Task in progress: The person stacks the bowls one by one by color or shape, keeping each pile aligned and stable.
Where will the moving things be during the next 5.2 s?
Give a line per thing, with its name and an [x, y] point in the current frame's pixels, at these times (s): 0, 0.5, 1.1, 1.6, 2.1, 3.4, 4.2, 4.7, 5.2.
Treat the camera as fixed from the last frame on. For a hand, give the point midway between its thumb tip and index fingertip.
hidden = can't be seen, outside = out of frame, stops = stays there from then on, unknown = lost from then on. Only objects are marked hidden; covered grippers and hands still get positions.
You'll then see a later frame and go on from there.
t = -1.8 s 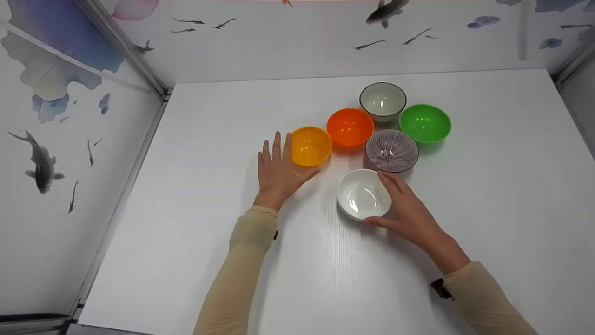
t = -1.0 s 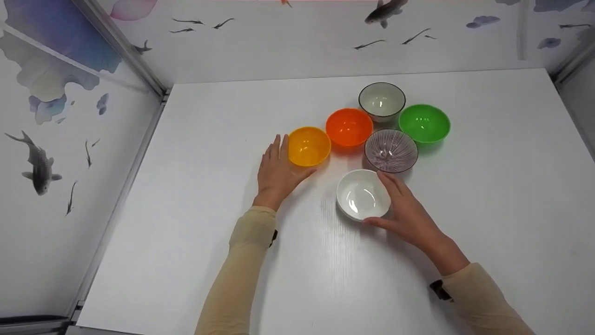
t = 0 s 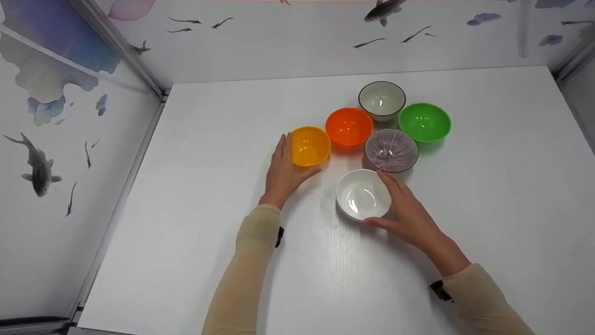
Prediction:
yellow plastic bowl: [309, 147] [309, 147] [309, 147] [305, 147] [303, 148] [313, 151] [330, 160] [339, 167] [349, 174]
left hand: [310, 151] [309, 150] [309, 150] [305, 152] [303, 153] [313, 156] [328, 166] [336, 173] [346, 179]

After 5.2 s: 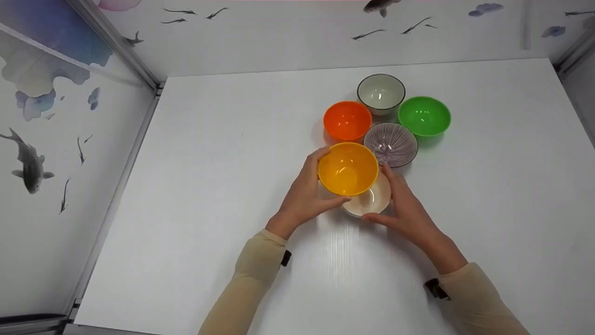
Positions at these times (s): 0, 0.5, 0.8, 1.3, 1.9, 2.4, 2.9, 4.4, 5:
yellow plastic bowl: [348, 169] [354, 175] [356, 179] [361, 184] [362, 187] stops
left hand: [345, 174] [350, 179] [352, 183] [357, 189] [358, 190] [359, 190] [359, 191] [358, 191] [350, 174]

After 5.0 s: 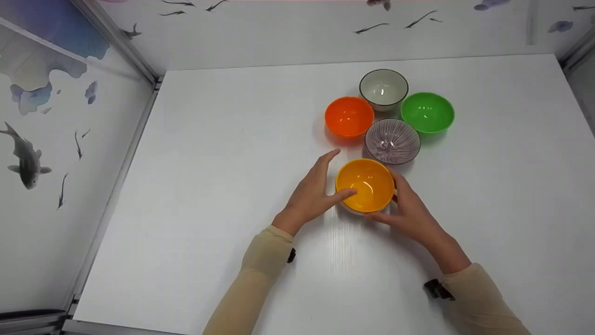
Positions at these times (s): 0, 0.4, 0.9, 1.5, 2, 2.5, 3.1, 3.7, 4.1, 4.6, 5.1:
orange plastic bowl: [350, 117] [350, 117] [350, 117] [350, 117] [350, 117] [350, 117] [349, 117] [348, 118] [342, 120] stops
left hand: [352, 171] [342, 160] [333, 149] [331, 136] [334, 133] [330, 127] [336, 123] [335, 125] [327, 127] stops

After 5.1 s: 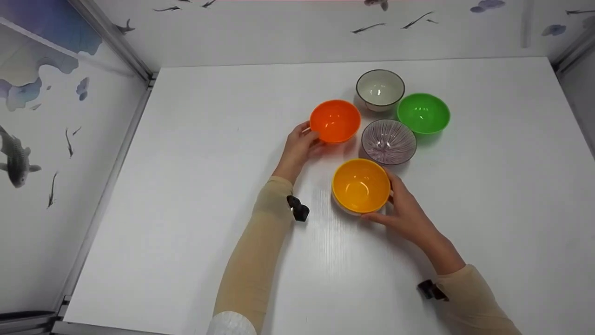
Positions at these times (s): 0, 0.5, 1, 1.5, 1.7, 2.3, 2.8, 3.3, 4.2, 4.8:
orange plastic bowl: [335, 122] [335, 122] [340, 131] [347, 138] [348, 141] [352, 150] [359, 161] [360, 171] [361, 181] [362, 183]
left hand: [320, 128] [319, 130] [323, 137] [328, 142] [328, 143] [333, 149] [340, 153] [341, 155] [349, 161] [350, 163]

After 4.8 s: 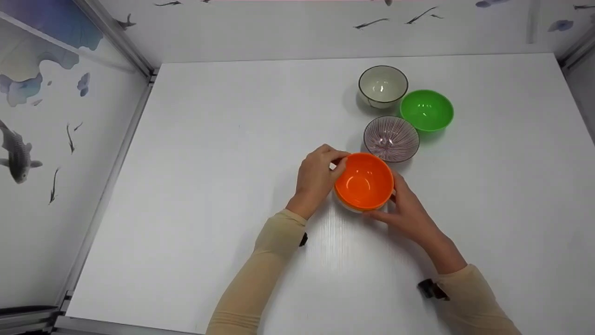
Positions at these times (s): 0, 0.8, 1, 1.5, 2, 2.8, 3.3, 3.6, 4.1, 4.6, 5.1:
left hand: [352, 160] [352, 161] [352, 161] [352, 161] [352, 161] [352, 161] [350, 162] [350, 163] [351, 170] [354, 180] [355, 186]

